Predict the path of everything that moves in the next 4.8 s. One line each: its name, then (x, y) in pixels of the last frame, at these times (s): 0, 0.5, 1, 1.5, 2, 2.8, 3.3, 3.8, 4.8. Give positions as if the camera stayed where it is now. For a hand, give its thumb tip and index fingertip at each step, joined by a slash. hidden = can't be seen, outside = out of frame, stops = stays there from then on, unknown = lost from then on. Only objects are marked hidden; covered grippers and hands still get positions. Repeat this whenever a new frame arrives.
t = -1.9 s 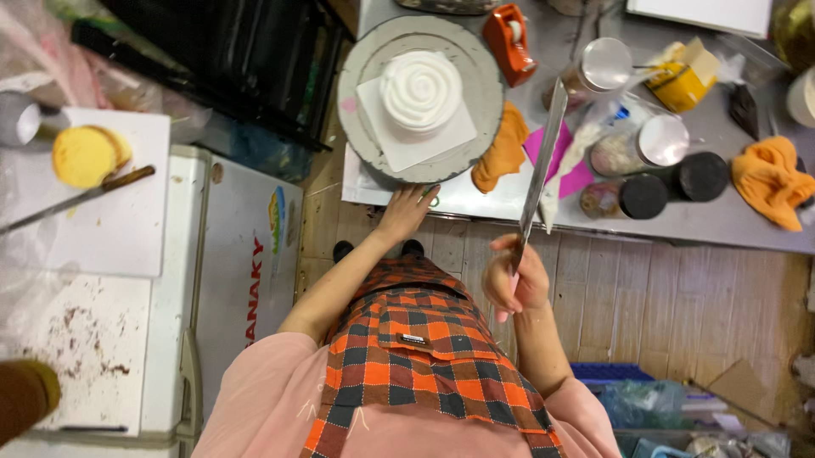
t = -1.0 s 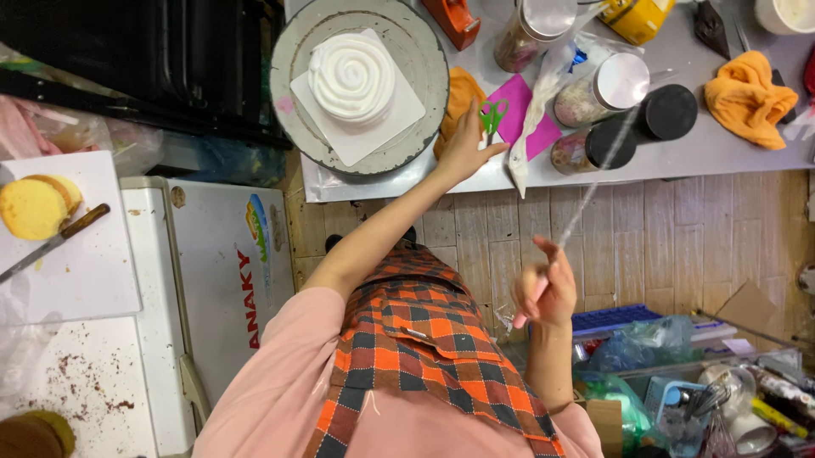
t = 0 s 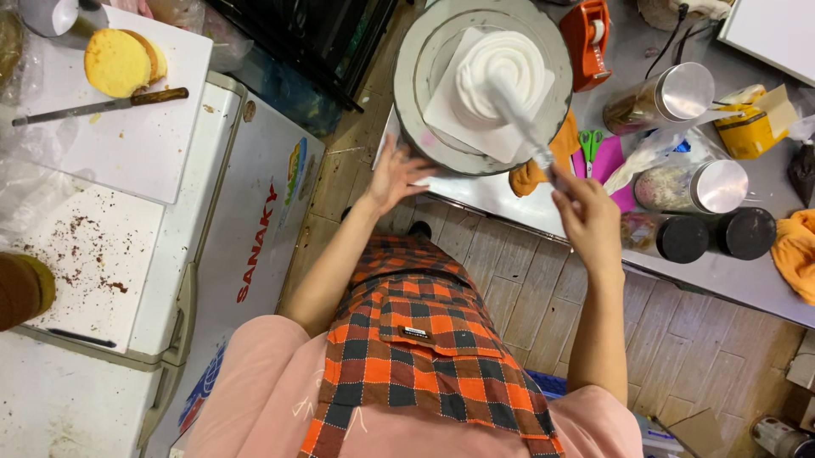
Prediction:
icing spatula with pink handle: (537, 150) (550, 137) (526, 140) (554, 136) (566, 125) (571, 138) (516, 106) (445, 94) (438, 103)
round grey turntable with white cake: (483, 84) (483, 90) (489, 86) (485, 86) (483, 86) (492, 99) (476, 111) (461, 109) (469, 103)
left hand: (383, 136)/(404, 143) (360, 131)/(392, 129) (347, 135)/(395, 127) (389, 152)/(411, 151) (412, 172)/(430, 168) (395, 151)/(415, 150) (393, 136)/(418, 148) (364, 115)/(390, 115) (429, 144)/(421, 123)
right hand: (553, 194)/(556, 165) (559, 181)/(565, 152) (537, 183)/(543, 155) (560, 185)/(570, 158) (567, 181)/(580, 153) (567, 186)/(583, 158) (539, 172)/(534, 133) (480, 110)/(484, 107) (476, 96)/(482, 94)

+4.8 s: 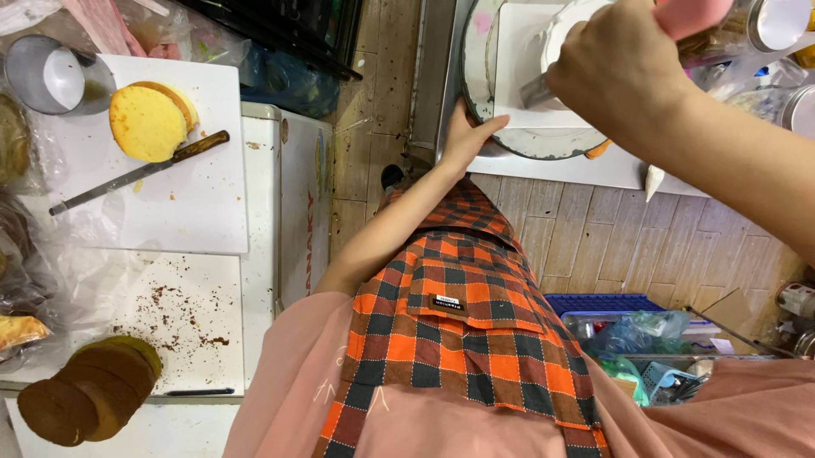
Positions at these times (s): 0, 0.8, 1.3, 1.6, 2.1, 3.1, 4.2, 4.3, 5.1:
icing spatula with pink handle: (554, 84) (618, 43) (577, 45) (641, 41) (642, 28) (665, 55) (655, 58) (654, 55) (654, 47)
round grey turntable with white cake: (550, 66) (560, 65) (570, 74) (573, 73) (569, 73) (567, 70) (561, 64) (560, 61) (549, 54)
left hand: (506, 119)/(486, 95) (544, 174)/(548, 135) (535, 152)/(534, 119) (528, 138)/(524, 108) (550, 180)/(558, 131) (556, 194)/(554, 149) (521, 128)/(508, 76) (523, 123)/(507, 68) (531, 154)/(529, 107)
right hand: (606, 70)/(613, 67) (617, 60)/(626, 60) (632, 43)/(631, 40) (648, 64)/(655, 62) (650, 54)/(659, 50) (648, 71)/(660, 72) (645, 81)/(654, 83) (649, 77)/(658, 79) (641, 77)/(647, 77)

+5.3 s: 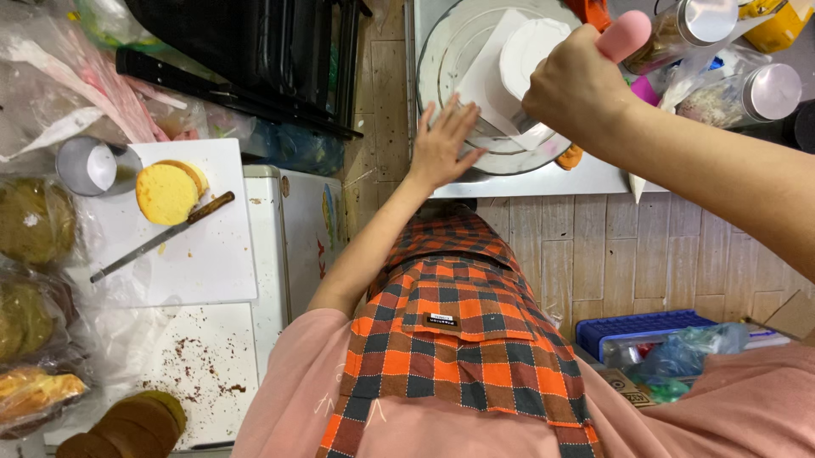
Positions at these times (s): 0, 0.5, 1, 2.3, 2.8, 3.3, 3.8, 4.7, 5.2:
icing spatula with pink handle: (586, 69) (567, 78) (556, 74) (576, 68) (577, 85) (558, 81) (570, 73) (585, 91) (558, 71)
left hand: (487, 148)/(475, 104) (486, 172)/(479, 132) (492, 171)/(482, 127) (475, 138)/(465, 107) (412, 120)/(430, 130) (385, 104)/(419, 116) (379, 103)/(409, 106) (368, 117)/(405, 90) (389, 116)/(425, 112)
right hand: (580, 94)/(585, 95) (566, 107)/(571, 104) (562, 101)/(561, 98) (568, 88)/(574, 89) (578, 107)/(580, 108) (562, 103)/(563, 103) (571, 95)/(573, 97) (572, 113)/(580, 116) (554, 94)/(561, 93)

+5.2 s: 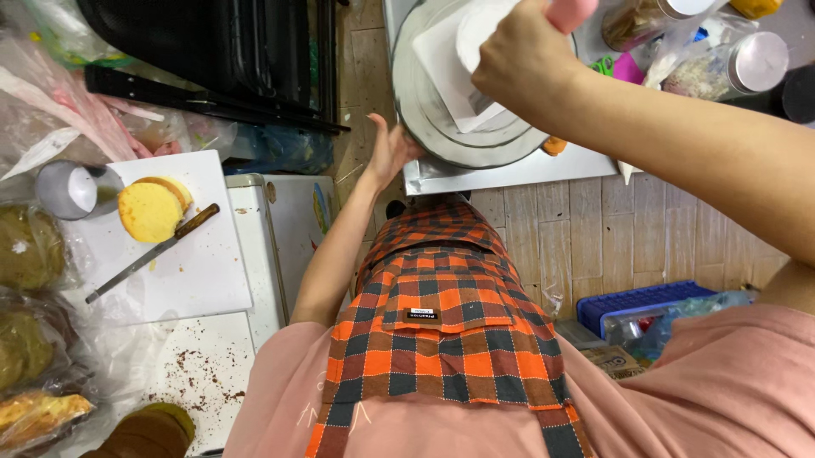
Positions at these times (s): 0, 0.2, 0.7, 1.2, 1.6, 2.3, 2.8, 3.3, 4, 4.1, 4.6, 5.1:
icing spatula with pink handle: (528, 53) (542, 56) (544, 72) (546, 57) (607, 37) (566, 115) (572, 114) (569, 120) (557, 115) (540, 137) (552, 123) (551, 110)
left hand: (367, 110)/(406, 104) (339, 121)/(376, 96) (364, 101)/(421, 104) (338, 97)/(391, 87) (349, 83)/(382, 82) (405, 143)/(409, 139) (408, 149)/(416, 144) (412, 155)/(420, 152) (372, 133)/(379, 119) (374, 134)/(381, 122) (365, 132)/(383, 129) (358, 130)/(381, 128)
right hand: (526, 78)/(533, 77) (537, 78)/(544, 77) (539, 95)/(545, 98) (537, 82)/(545, 82) (658, 80)/(636, 51) (572, 162)/(580, 131) (572, 157)/(587, 125) (569, 160)/(580, 131) (567, 155)/(573, 128) (556, 177)/(561, 150) (563, 159)/(569, 131) (565, 146)/(569, 118)

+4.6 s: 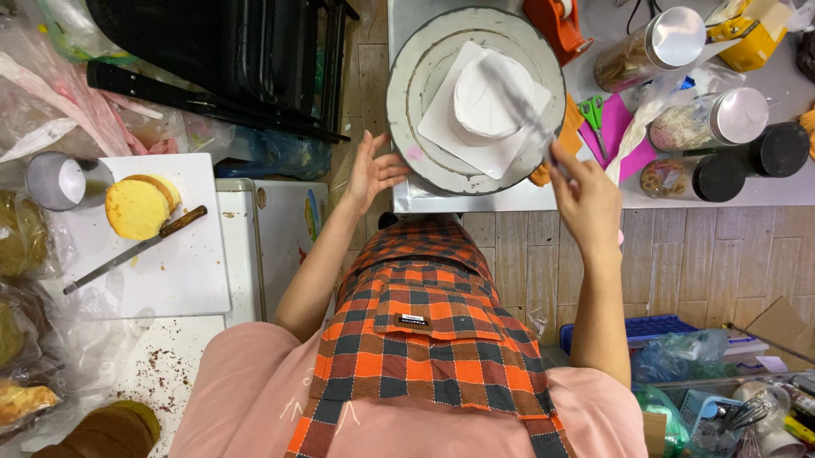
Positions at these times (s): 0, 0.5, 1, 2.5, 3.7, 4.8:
icing spatula with pink handle: (542, 137) (542, 126) (549, 106) (549, 119) (537, 156) (521, 164)
left hand: (365, 135)/(381, 136) (358, 133)/(380, 134) (373, 139)/(386, 143) (370, 136)/(386, 139) (343, 139)/(373, 131) (344, 134)/(397, 128)
right hand: (552, 172)/(558, 146) (553, 160)/(558, 134) (563, 143)/(569, 113) (565, 156)/(567, 128) (547, 196)/(558, 170) (531, 201)/(539, 175)

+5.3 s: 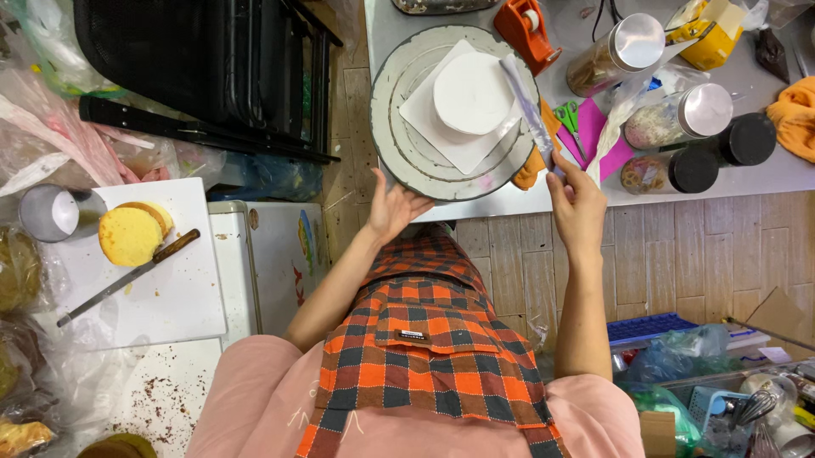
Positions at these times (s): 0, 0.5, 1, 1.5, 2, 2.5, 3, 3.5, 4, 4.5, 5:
icing spatula with pink handle: (541, 137) (496, 164) (540, 184) (538, 167) (576, 140) (535, 133) (523, 113) (522, 108) (521, 122) (511, 108) (520, 105)
round grey turntable with white cake: (456, 113) (453, 114) (446, 115) (442, 112) (442, 119) (448, 122) (464, 127) (470, 126) (474, 122) stops
left hand: (373, 170)/(414, 172) (383, 179)/(432, 183) (368, 176)/(406, 178) (387, 181)/(413, 180) (378, 187)/(391, 181) (383, 180)/(390, 175) (389, 176)/(404, 170) (393, 178)/(417, 178) (381, 156)/(424, 164) (362, 144)/(389, 144) (333, 139)/(368, 119)
right hand: (549, 177)/(559, 152) (515, 192)/(504, 177) (521, 208)/(530, 203) (527, 193)/(554, 169) (556, 168)/(580, 154) (555, 178)/(555, 146) (508, 126)/(517, 128) (517, 127)/(519, 127) (522, 142)/(527, 142) (516, 120)/(519, 123) (522, 119)/(524, 121)

